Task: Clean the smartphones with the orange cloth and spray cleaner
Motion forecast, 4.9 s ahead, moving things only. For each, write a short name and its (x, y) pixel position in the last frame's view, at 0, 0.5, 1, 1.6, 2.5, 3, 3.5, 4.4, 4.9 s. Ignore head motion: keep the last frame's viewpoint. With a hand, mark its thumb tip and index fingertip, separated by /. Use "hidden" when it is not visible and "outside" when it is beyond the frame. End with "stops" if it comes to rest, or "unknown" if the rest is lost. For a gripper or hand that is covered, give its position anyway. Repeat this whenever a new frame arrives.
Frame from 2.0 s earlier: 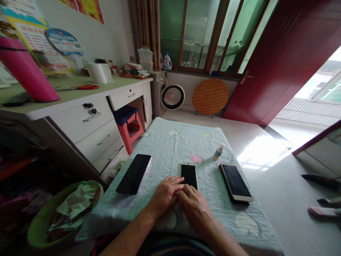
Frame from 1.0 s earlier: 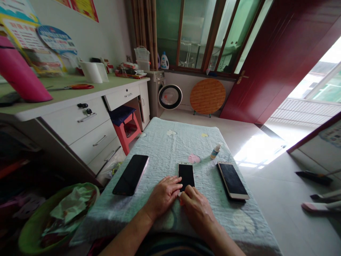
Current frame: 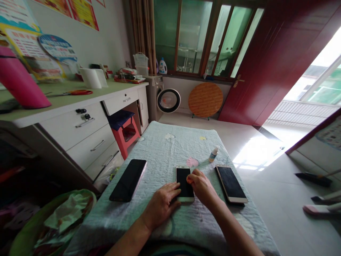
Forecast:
orange cloth: (190, 180) (181, 170) (177, 182) (180, 166) (177, 166) (191, 166) (194, 180) (192, 169) (196, 193)
left hand: (183, 204)/(183, 191) (182, 203)/(183, 192) (181, 201)/(182, 200) (180, 202)/(180, 202) (181, 202)/(184, 195) stops
right hand: (191, 179)/(188, 184) (181, 170)/(179, 175) (179, 181)/(177, 189) (181, 165)/(178, 168) (178, 165)/(175, 167) (192, 165)/(188, 167) (194, 180)/(190, 181) (192, 168)/(190, 170) (196, 192)/(192, 197)

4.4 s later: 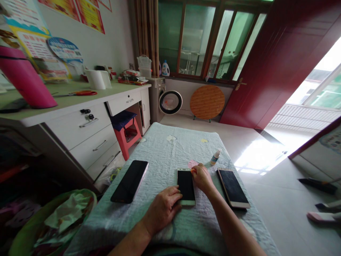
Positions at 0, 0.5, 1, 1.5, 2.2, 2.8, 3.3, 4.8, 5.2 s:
orange cloth: (193, 171) (197, 196) (195, 213) (185, 209) (196, 208) (180, 181) (177, 171) (177, 183) (184, 186)
left hand: (180, 205)/(186, 199) (178, 204)/(184, 198) (179, 205)/(184, 198) (176, 200)/(185, 198) (178, 205)/(184, 198) (181, 207)/(182, 210) stops
right hand: (194, 170)/(191, 172) (198, 195)/(193, 200) (197, 212)/(193, 220) (187, 207)/(184, 211) (200, 207)/(197, 209) (181, 180)/(178, 185) (176, 171)/(175, 175) (176, 190)/(177, 196) (184, 190)/(184, 198)

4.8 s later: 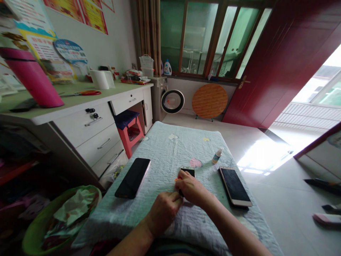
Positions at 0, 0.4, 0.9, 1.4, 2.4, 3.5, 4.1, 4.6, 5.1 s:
white smartphone: (187, 186) (187, 184) (187, 184) (187, 185) (188, 185) (185, 181) (179, 178) (185, 184) (186, 186)
orange cloth: (179, 181) (185, 183) (184, 169) (186, 195) (202, 175) (199, 186) (194, 184) (192, 183) (189, 184)
left hand: (180, 202)/(181, 207) (181, 202)/(182, 208) (179, 204)/(181, 209) (181, 202)/(184, 205) (179, 201)/(181, 207) (183, 200)/(183, 190) (177, 194)/(179, 178) (182, 204)/(182, 184) (186, 206)/(184, 192)
right hand: (178, 188)/(178, 193) (186, 188)/(185, 196) (186, 170)/(182, 174) (189, 198)/(185, 206) (199, 174)/(197, 173) (197, 181)/(196, 178) (191, 180)/(191, 178) (190, 182)/(190, 179) (191, 185)/(186, 183)

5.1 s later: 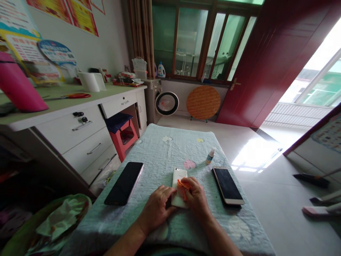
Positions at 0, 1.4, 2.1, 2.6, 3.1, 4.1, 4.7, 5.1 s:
orange cloth: (183, 186) (180, 191) (182, 173) (183, 172) (183, 172) (182, 172) (183, 169) (183, 168)
left hand: (179, 209)/(178, 195) (180, 206)/(179, 196) (179, 204)/(178, 193) (177, 204)/(178, 187) (176, 203)/(178, 187) (179, 201)/(179, 189) stops
right hand: (184, 187)/(179, 185) (179, 193)/(178, 199) (183, 173)/(181, 175) (184, 172)/(181, 173) (184, 172)/(181, 174) (182, 173)/(181, 177) (183, 192)/(182, 199) (184, 167)/(181, 170)

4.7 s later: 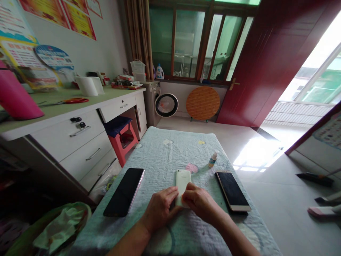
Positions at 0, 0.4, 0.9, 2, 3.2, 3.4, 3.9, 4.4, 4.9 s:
orange cloth: (185, 174) (186, 172) hidden hidden (185, 169) (186, 169) (183, 170) (192, 177) (194, 200)
right hand: (186, 199)/(185, 206) (186, 172)/(184, 174) (177, 174)/(176, 177) (180, 169)/(178, 172) (187, 170)/(184, 172) (189, 169)/(186, 171) (184, 168)/(182, 171) (192, 174)/(191, 176) (196, 199)/(194, 205)

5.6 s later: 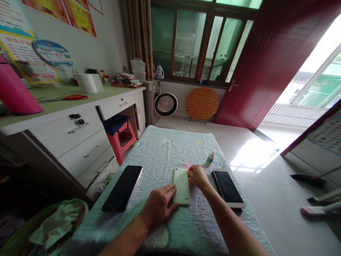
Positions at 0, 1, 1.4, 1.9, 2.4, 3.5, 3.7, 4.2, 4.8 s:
orange cloth: (190, 175) (194, 211) (182, 196) (181, 168) (177, 167) (185, 196) (184, 186) (181, 167) (174, 171)
right hand: (190, 172)/(188, 174) (192, 206)/(191, 212) (184, 193)/(182, 198) (182, 167)/(179, 170) (180, 169)/(176, 169) (186, 191)/(185, 198) (183, 199)/(184, 207) (182, 167)/(179, 167) (176, 169)/(173, 172)

